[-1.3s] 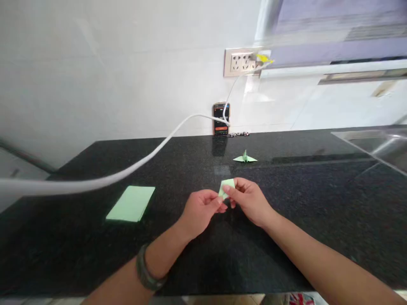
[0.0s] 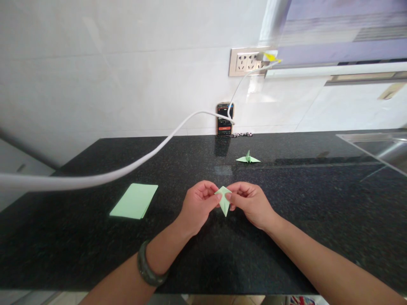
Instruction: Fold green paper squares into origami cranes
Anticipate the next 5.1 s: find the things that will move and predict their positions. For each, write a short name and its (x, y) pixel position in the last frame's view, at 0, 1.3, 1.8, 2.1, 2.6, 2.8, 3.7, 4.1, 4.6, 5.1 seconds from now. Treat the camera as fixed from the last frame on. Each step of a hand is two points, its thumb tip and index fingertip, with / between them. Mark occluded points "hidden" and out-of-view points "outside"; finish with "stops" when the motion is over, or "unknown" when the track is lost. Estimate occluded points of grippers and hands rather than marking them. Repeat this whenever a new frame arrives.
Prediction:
left hand: (223, 195)/(219, 194) (225, 196)/(224, 198) (225, 198)/(226, 203) (223, 193)/(225, 197) (229, 201)/(225, 211) (228, 197)/(227, 202) (217, 186)/(223, 193) (222, 193)/(222, 192) stops
right hand: (226, 195)/(224, 194) (225, 198)/(228, 202) (228, 196)/(228, 204) (228, 194)/(227, 201) (226, 196)/(229, 203) (230, 191)/(230, 200) (230, 187)/(231, 192) (226, 193)/(225, 192) (228, 196)/(226, 193) (230, 198)/(224, 198)

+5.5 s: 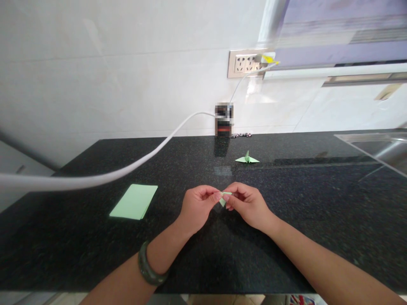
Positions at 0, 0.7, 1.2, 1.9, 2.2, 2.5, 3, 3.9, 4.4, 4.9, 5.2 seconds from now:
partly folded green paper: (223, 198) (222, 196) (227, 186) (219, 190) (219, 190) (218, 190) (220, 191) (220, 185) (223, 186) (224, 189) (224, 190)
left hand: (221, 195)/(222, 196) (226, 198)/(226, 201) (220, 189)/(221, 186) (219, 190)/(220, 188) (218, 190)/(218, 188) (216, 190)/(217, 188) (219, 189)/(217, 189) (216, 186)/(221, 186) (221, 191)/(224, 188) (216, 187)/(223, 192) (216, 187)/(222, 191)
right hand: (225, 198)/(224, 198) (228, 191)/(226, 198) (233, 191)/(230, 189) (227, 199)/(222, 187) (226, 198)/(223, 188) (226, 199)/(222, 186) (225, 198)/(223, 185) (231, 187)/(228, 195) (233, 184)/(228, 186) (232, 186)/(229, 192) (230, 190)/(230, 189)

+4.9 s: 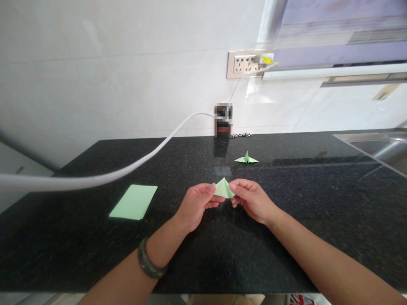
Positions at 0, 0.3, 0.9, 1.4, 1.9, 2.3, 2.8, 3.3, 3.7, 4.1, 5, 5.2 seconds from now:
left hand: (215, 187)/(222, 191) (215, 187)/(221, 191) (218, 190)/(222, 187) (218, 189)/(222, 188) (216, 186)/(221, 187) (218, 189)/(221, 189) (218, 189)/(224, 189) (225, 199)/(228, 194) (224, 196)/(225, 201) (224, 195)/(225, 199) stops
right hand: (231, 186)/(228, 192) (229, 189)/(229, 188) (230, 190)/(229, 190) (233, 191)/(228, 190) (233, 192)/(227, 189) (231, 194)/(226, 189) (229, 197)/(224, 194) (230, 188)/(228, 191) (229, 190)/(225, 192) (226, 193)/(223, 194) (226, 194)/(220, 194) (225, 197)/(219, 196)

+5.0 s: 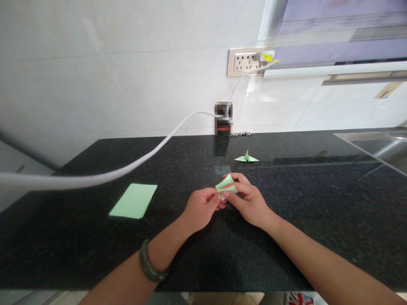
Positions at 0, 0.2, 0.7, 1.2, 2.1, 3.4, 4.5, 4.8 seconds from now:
partly folded green paper: (226, 185) (226, 186) (226, 188) (224, 185) (224, 190) (226, 199) stops
left hand: (224, 195)/(228, 198) (224, 195)/(228, 198) (224, 195)/(228, 198) (221, 192)/(225, 190) (215, 186)/(225, 193) (226, 198)/(230, 195) stops
right hand: (226, 194)/(220, 193) (225, 196)/(219, 195) (226, 198)/(218, 194) (229, 194)/(221, 191) (228, 199)/(217, 192) (228, 190)/(229, 184) (228, 192)/(227, 188) (228, 191)/(227, 188)

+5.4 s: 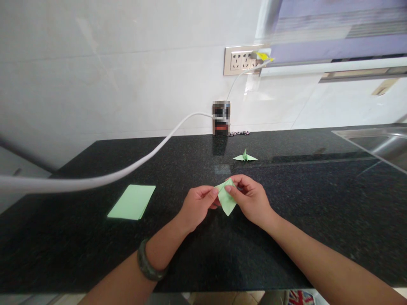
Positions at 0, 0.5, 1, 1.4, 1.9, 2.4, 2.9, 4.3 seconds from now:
partly folded green paper: (226, 197) (222, 195) (219, 200) (221, 191) (216, 200) stops
left hand: (219, 191)/(223, 197) (218, 189)/(226, 191) (218, 197)/(221, 203) (217, 189)/(219, 187) (215, 189)/(220, 190) (217, 192)/(216, 188) (216, 190)/(216, 190) (215, 188)/(216, 194)
right hand: (228, 188)/(227, 186) (227, 188)/(230, 189) (223, 200)/(217, 200) (225, 188)/(224, 193) (220, 194)/(222, 204) (221, 189)/(222, 201) (222, 189)/(220, 192) (221, 190)/(220, 192)

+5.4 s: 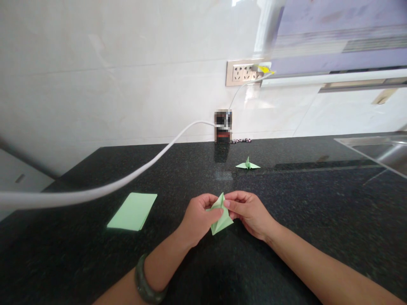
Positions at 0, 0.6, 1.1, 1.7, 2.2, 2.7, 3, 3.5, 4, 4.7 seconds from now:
left hand: (225, 211)/(224, 206) (226, 213)/(226, 210) (226, 213)/(227, 210) (226, 215)/(227, 213) (227, 215)/(229, 213) (228, 213)/(229, 214) (227, 214)/(229, 214) (226, 211)/(227, 211) stops
right hand: (225, 203)/(223, 201) (226, 205)/(224, 201) (227, 203)/(226, 202) (228, 201)/(227, 201) (229, 203)/(225, 203) (229, 201)/(226, 203) (230, 198)/(228, 204) (226, 205)/(226, 206) (227, 204)/(228, 208) (236, 189)/(229, 199)

